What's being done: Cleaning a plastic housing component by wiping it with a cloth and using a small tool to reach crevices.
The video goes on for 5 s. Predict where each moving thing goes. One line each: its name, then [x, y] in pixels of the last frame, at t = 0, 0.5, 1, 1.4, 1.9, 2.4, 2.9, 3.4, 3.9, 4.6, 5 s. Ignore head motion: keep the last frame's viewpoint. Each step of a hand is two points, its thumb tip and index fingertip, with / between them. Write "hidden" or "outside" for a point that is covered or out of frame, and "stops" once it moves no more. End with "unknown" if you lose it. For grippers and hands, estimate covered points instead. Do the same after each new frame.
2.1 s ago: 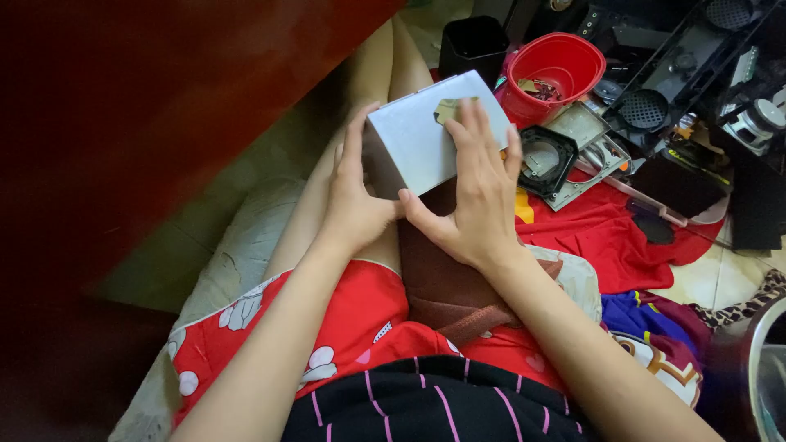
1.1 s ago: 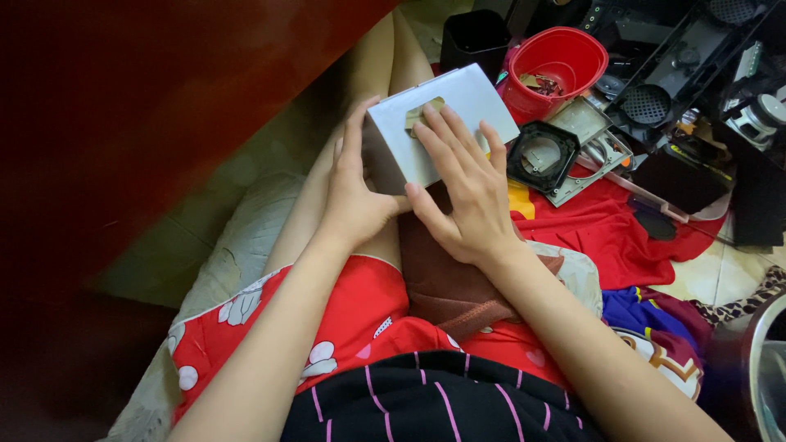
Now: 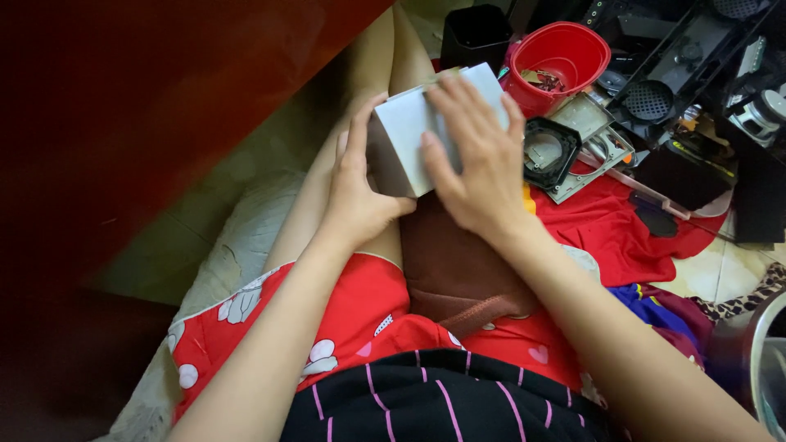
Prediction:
silver-gray plastic speaker housing: [432, 131] [435, 131] [434, 131] [433, 134] [434, 136] [441, 126] [433, 132] [437, 128] [444, 151] [451, 146] [444, 148]
small yellowish sandpaper piece: [445, 81] [432, 83] [421, 85] hidden hidden hidden hidden [434, 129] [461, 220] [452, 228] [473, 182]
left hand: [410, 201]/[384, 100] [409, 203]/[382, 102] [408, 203]/[382, 101] [408, 210]/[386, 100] [407, 210]/[388, 100] [421, 192]/[385, 99] [405, 207]/[381, 100] [425, 194]/[383, 91] [416, 214]/[414, 105] [415, 215]/[400, 104] [441, 187]/[382, 106]
right hand: [427, 139]/[431, 86] [421, 132]/[444, 78] [406, 134]/[403, 80] [451, 104]/[454, 64] [446, 99]/[453, 62] [380, 152]/[389, 88] [461, 159]/[476, 110] [407, 181]/[408, 137] [456, 147]/[485, 108] [456, 230]/[467, 215] [487, 174]/[500, 169]

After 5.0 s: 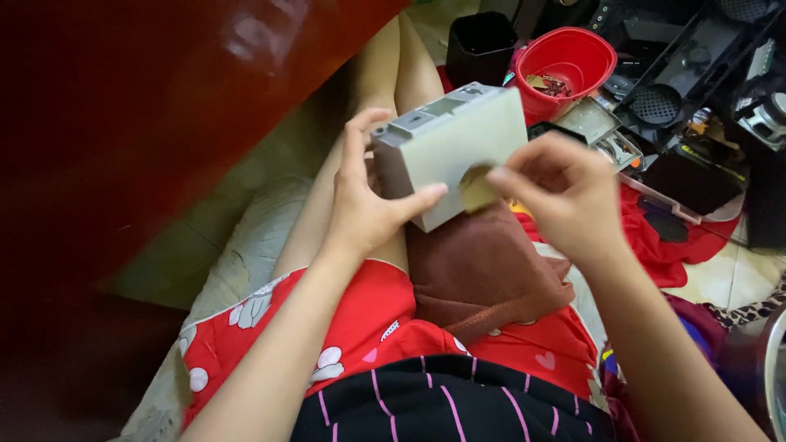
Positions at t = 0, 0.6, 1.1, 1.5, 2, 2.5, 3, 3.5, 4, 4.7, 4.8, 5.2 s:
silver-gray plastic speaker housing: [450, 153] [435, 145] stops
small yellowish sandpaper piece: [479, 188] [421, 138] [443, 133] [450, 134] [438, 140] [441, 132] [439, 133] [439, 132] [443, 129] stops
left hand: [447, 193]/[387, 112] [440, 211]/[386, 132] [436, 211]/[387, 131] stops
right hand: [493, 179]/[506, 174] [430, 134]/[446, 161] [447, 131]/[459, 169] [450, 132]/[460, 169] [436, 137]/[452, 174] [444, 133]/[449, 167] [440, 132]/[452, 172] [442, 132]/[448, 172] [444, 132]/[452, 174] [447, 132]/[450, 173] stops

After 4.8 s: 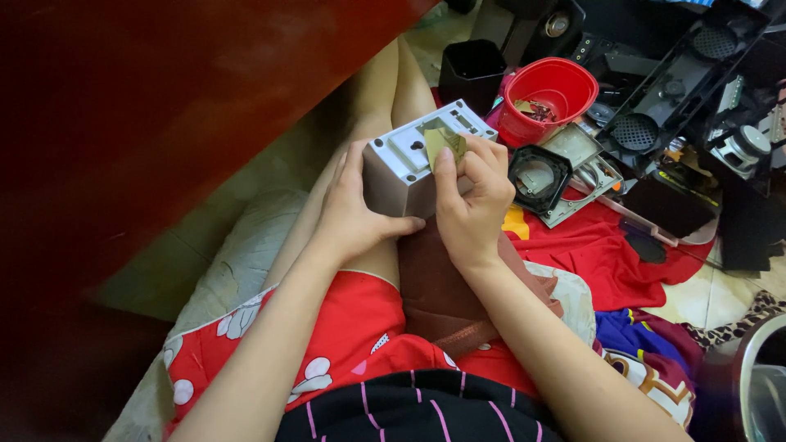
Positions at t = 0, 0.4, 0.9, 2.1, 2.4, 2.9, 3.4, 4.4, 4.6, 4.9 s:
silver-gray plastic speaker housing: [426, 160] [426, 159] [430, 159] [438, 176] [439, 175] [440, 175] [439, 176] [441, 177] [441, 176] [449, 175]
small yellowish sandpaper piece: [443, 145] [439, 144] [438, 142] [417, 173] [414, 177] [421, 185] [421, 188] [425, 191] [419, 188] [422, 185]
left hand: [425, 225]/[385, 148] [424, 224]/[384, 148] [421, 227]/[391, 145] [412, 237]/[407, 144] [413, 238]/[408, 145] [412, 239]/[410, 146] [411, 238]/[409, 144] [412, 239]/[410, 144] [415, 237]/[409, 142] [441, 229]/[407, 139]
right hand: [443, 145]/[442, 185] [437, 146]/[440, 183] [437, 151]/[452, 192] [416, 181]/[456, 193] [415, 189]/[457, 196] [424, 196]/[460, 204] stops

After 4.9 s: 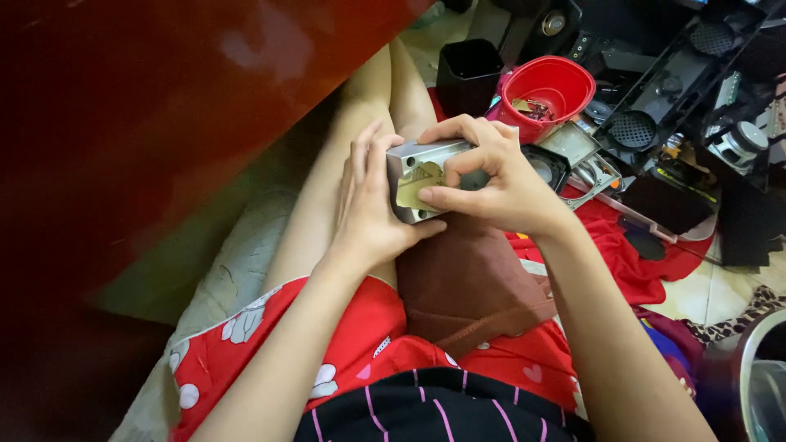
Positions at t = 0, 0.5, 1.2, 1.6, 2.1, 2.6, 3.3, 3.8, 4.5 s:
silver-gray plastic speaker housing: [447, 176] [447, 169] [408, 128] [428, 133] [461, 151] [468, 164] [501, 144] [543, 133] [601, 145]
small yellowish sandpaper piece: [420, 185] [459, 156] [426, 96] [452, 111] [519, 122] [543, 127] [585, 137] [632, 146] [701, 164]
brown towel: [469, 280] [469, 280] [469, 280] [469, 280] [469, 280] [469, 280] [588, 303] [581, 305] [585, 318]
left hand: [440, 229]/[405, 140] [432, 227]/[397, 142] [416, 189]/[358, 134] [434, 195]/[378, 132] [454, 213]/[415, 139] [452, 206]/[395, 129] [472, 281]/[482, 281] [522, 297]/[526, 286] [533, 273]/[543, 286]
right hand: [422, 202]/[461, 206] [458, 164]/[486, 182] [431, 109]/[452, 130] [459, 125]/[485, 148] [536, 131]/[529, 155] [547, 139]/[531, 126] [596, 128]/[591, 145] [645, 138]/[630, 151] [703, 158]/[685, 180]

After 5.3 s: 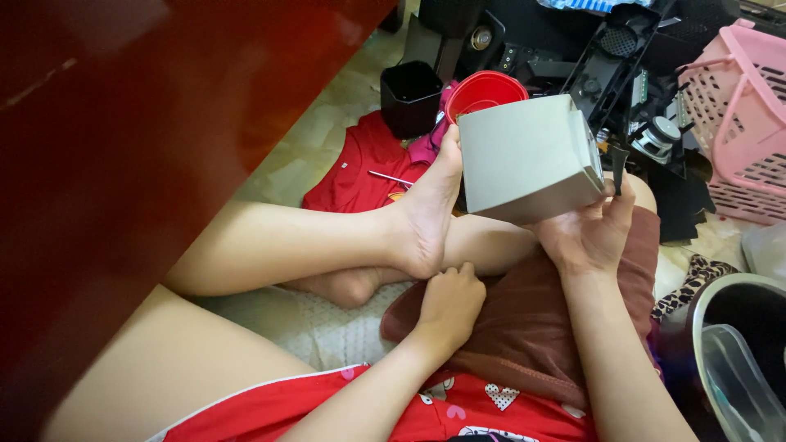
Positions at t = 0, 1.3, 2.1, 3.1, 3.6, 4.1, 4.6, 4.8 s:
silver-gray plastic speaker housing: [529, 160] [570, 143] [366, 177] [329, 232] stops
small yellowish sandpaper piece: [618, 168] hidden [399, 133] [333, 205] [334, 213] [326, 216] stops
brown towel: [534, 313] [528, 293] [462, 285] stops
left hand: [459, 298]/[465, 290] [437, 217]/[451, 210] [312, 168]/[266, 130] [325, 271]/[300, 211] [323, 268]/[274, 213] [325, 269]/[256, 211] [318, 271]/[277, 221] [317, 272]/[274, 220]
right hand: [625, 169]/[608, 195] [650, 179]/[634, 181] [412, 138]/[406, 145] [336, 215]/[348, 208] [340, 217]/[349, 213] [330, 224]/[341, 215] stops

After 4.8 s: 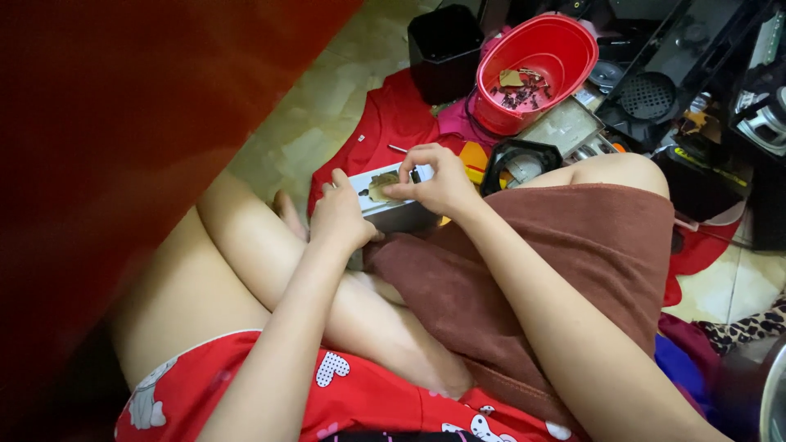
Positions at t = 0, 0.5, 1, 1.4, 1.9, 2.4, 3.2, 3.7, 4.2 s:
small yellowish sandpaper piece: [384, 187] [399, 171] [405, 172] [412, 166] [418, 160] [416, 161] [413, 170] [424, 186] [429, 164]
right hand: [387, 191]/[400, 184] [400, 181]/[416, 176] [408, 178]/[423, 176] [410, 172]/[427, 170] [415, 165]/[433, 168] [411, 169]/[430, 168] [408, 176]/[431, 151] [421, 196]/[423, 151] [423, 164]/[442, 161]

